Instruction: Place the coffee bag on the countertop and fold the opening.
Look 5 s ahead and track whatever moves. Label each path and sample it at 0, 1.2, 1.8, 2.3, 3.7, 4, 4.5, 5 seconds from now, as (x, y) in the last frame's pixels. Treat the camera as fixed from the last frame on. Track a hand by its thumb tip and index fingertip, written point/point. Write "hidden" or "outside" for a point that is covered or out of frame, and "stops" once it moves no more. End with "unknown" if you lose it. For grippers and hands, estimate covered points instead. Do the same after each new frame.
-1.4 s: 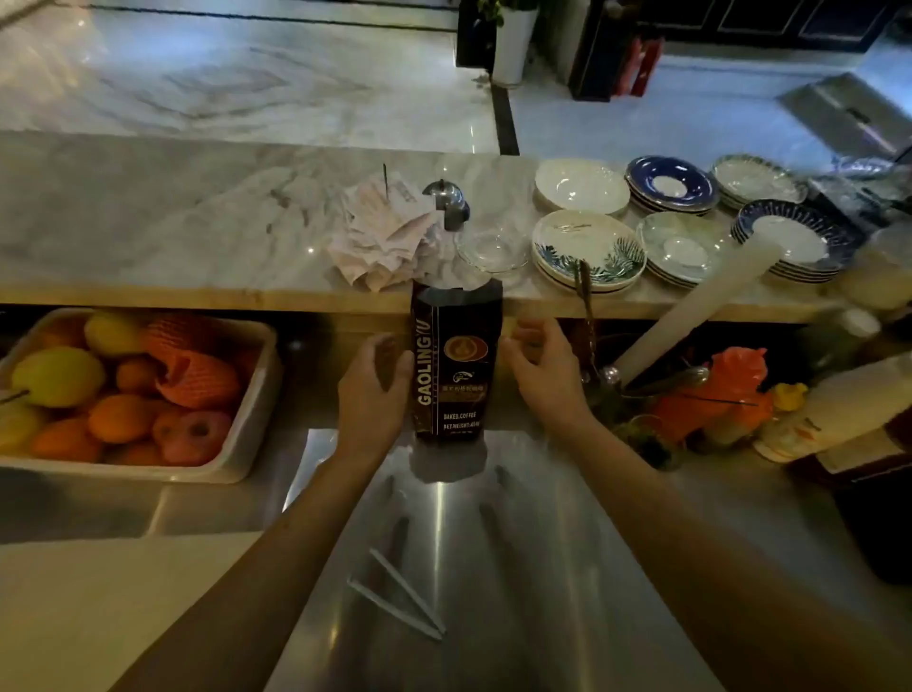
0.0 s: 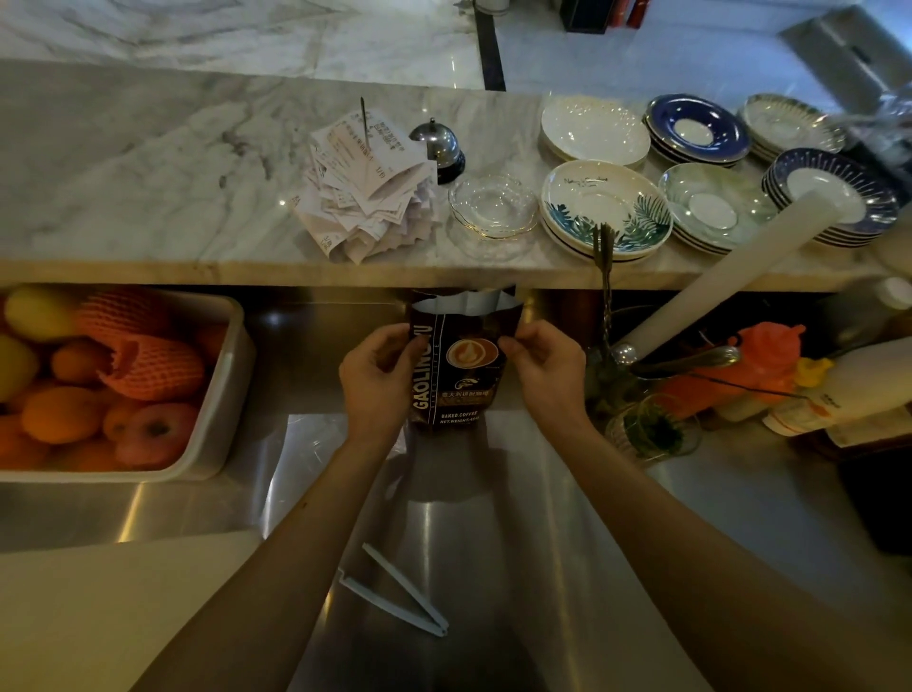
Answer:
black coffee bag: (462, 362) (644, 681) outside outside outside outside outside outside
left hand: (419, 342)/(420, 328) (581, 647)/(585, 641) outside outside (584, 672)/(596, 671) outside/(622, 690) outside/(603, 688) outside/(599, 670)
right hand: (505, 339)/(506, 345) (695, 623)/(720, 642) outside outside (686, 649)/(668, 648) (698, 652)/(681, 658) (680, 646)/(677, 644) (651, 667)/(658, 651)

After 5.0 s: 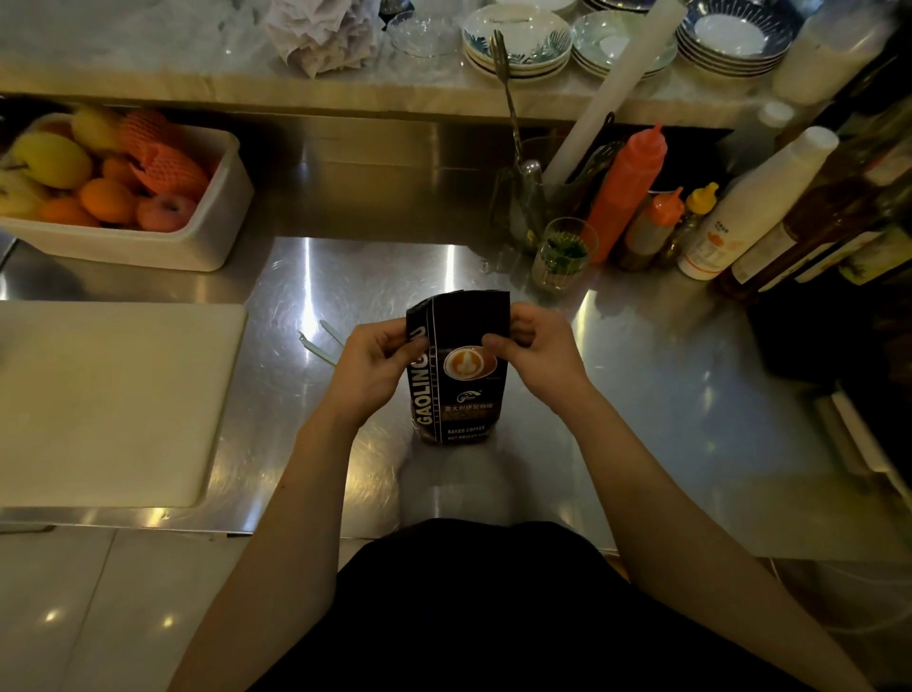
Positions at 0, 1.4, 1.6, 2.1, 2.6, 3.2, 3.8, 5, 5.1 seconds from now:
black coffee bag: (457, 368) (456, 378) (455, 387) (454, 387) (455, 385) (453, 391) (453, 391) (464, 391) (465, 393)
left hand: (422, 342)/(437, 319) (422, 351)/(432, 340) (405, 355)/(426, 334) (396, 356)/(421, 342) (430, 356)/(426, 339) (447, 347)/(451, 337) (440, 345)/(445, 342) (446, 373)/(448, 351) (445, 378)/(447, 354)
right hand: (485, 339)/(484, 317) (490, 342)/(476, 328) (498, 347)/(474, 329) (504, 345)/(490, 346) (506, 337)/(485, 331) (477, 344)/(473, 340) (465, 340)/(454, 343) (501, 358)/(501, 360) (501, 359)/(500, 360)

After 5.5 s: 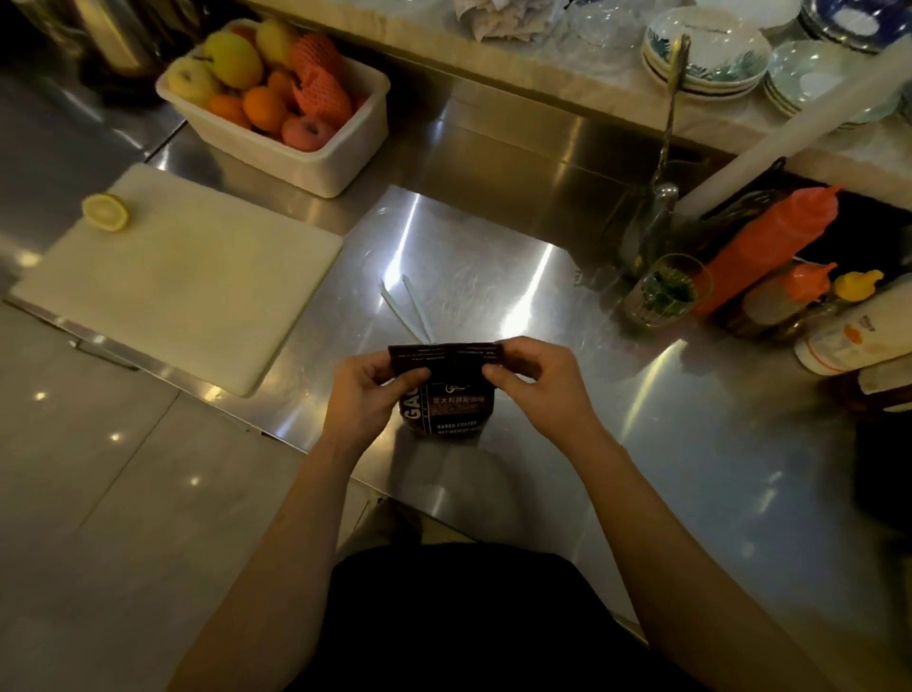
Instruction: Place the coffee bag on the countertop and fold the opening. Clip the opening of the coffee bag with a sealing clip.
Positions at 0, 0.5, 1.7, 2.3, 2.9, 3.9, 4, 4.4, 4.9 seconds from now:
black coffee bag: (447, 390) (318, 343) (391, 333) (458, 357) (458, 354) (457, 352) (459, 353) (459, 350) (469, 353)
light blue sealing clip: (408, 311) (408, 311) (488, 264) (497, 329) (463, 317) (449, 324) (449, 324) (453, 329) (463, 326)
left hand: (413, 370)/(419, 350) (298, 332)/(294, 311) (378, 315)/(377, 298) (438, 340)/(443, 321) (438, 335)/(438, 322) (442, 330)/(443, 319) (442, 331)/(444, 318) (450, 327)/(453, 313) (455, 334)/(457, 318)
right hand: (484, 365)/(478, 344) (415, 337)/(425, 315) (498, 315)/(499, 307) (544, 343)/(537, 331) (513, 325)/(513, 313) (492, 325)/(492, 304) (493, 323)/(491, 303) (493, 328)/(498, 309) (494, 334)/(505, 310)

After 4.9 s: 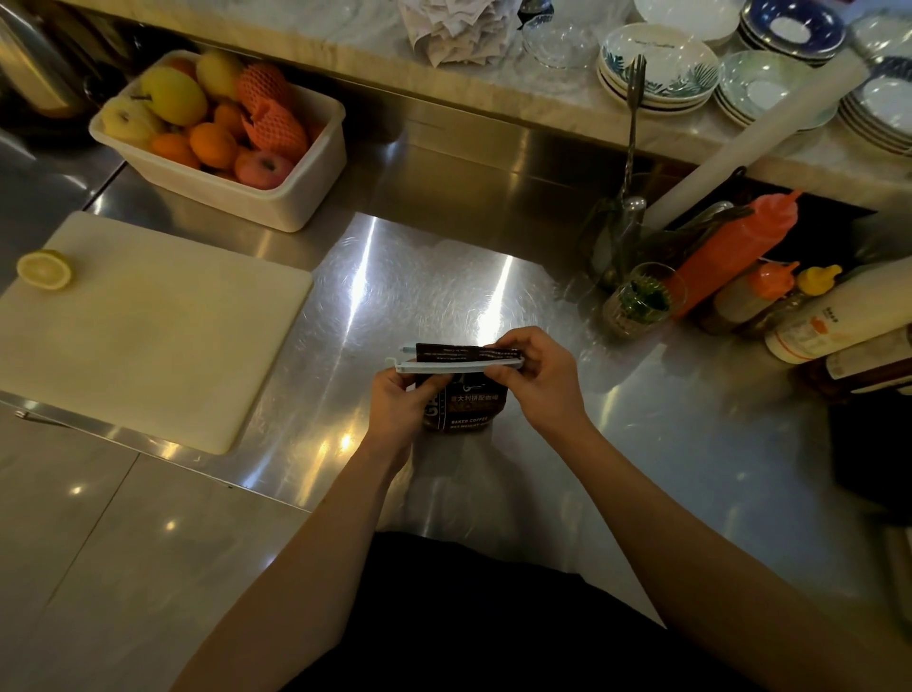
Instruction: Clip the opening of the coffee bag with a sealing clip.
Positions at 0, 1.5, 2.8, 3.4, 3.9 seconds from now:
left hand: (448, 371)/(449, 355) (434, 366)/(429, 358) (431, 368)/(431, 349) (440, 391)/(439, 366) (436, 391)/(438, 365)
right hand: (489, 369)/(499, 346) (450, 361)/(445, 348) (494, 367)/(490, 346) (491, 383)/(486, 366) (490, 383)/(487, 364)

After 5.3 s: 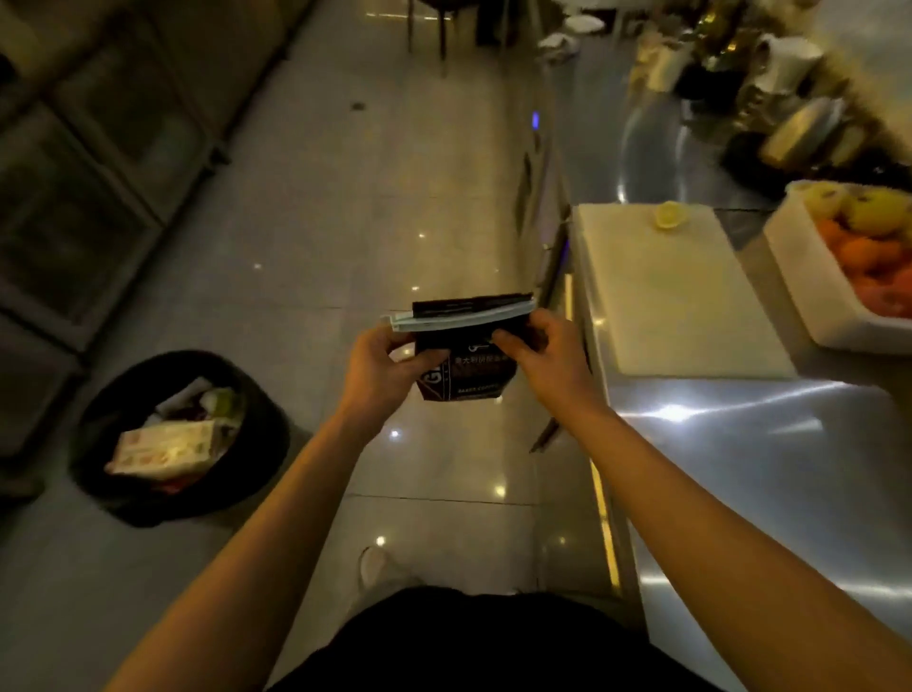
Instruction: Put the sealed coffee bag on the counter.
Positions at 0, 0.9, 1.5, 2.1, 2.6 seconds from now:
black coffee bag: (466, 352) outside outside outside outside
light blue sealing clip: (463, 317) outside outside outside outside
left hand: (424, 353)/(420, 322) outside outside outside outside
right hand: (477, 336)/(475, 315) outside outside outside outside

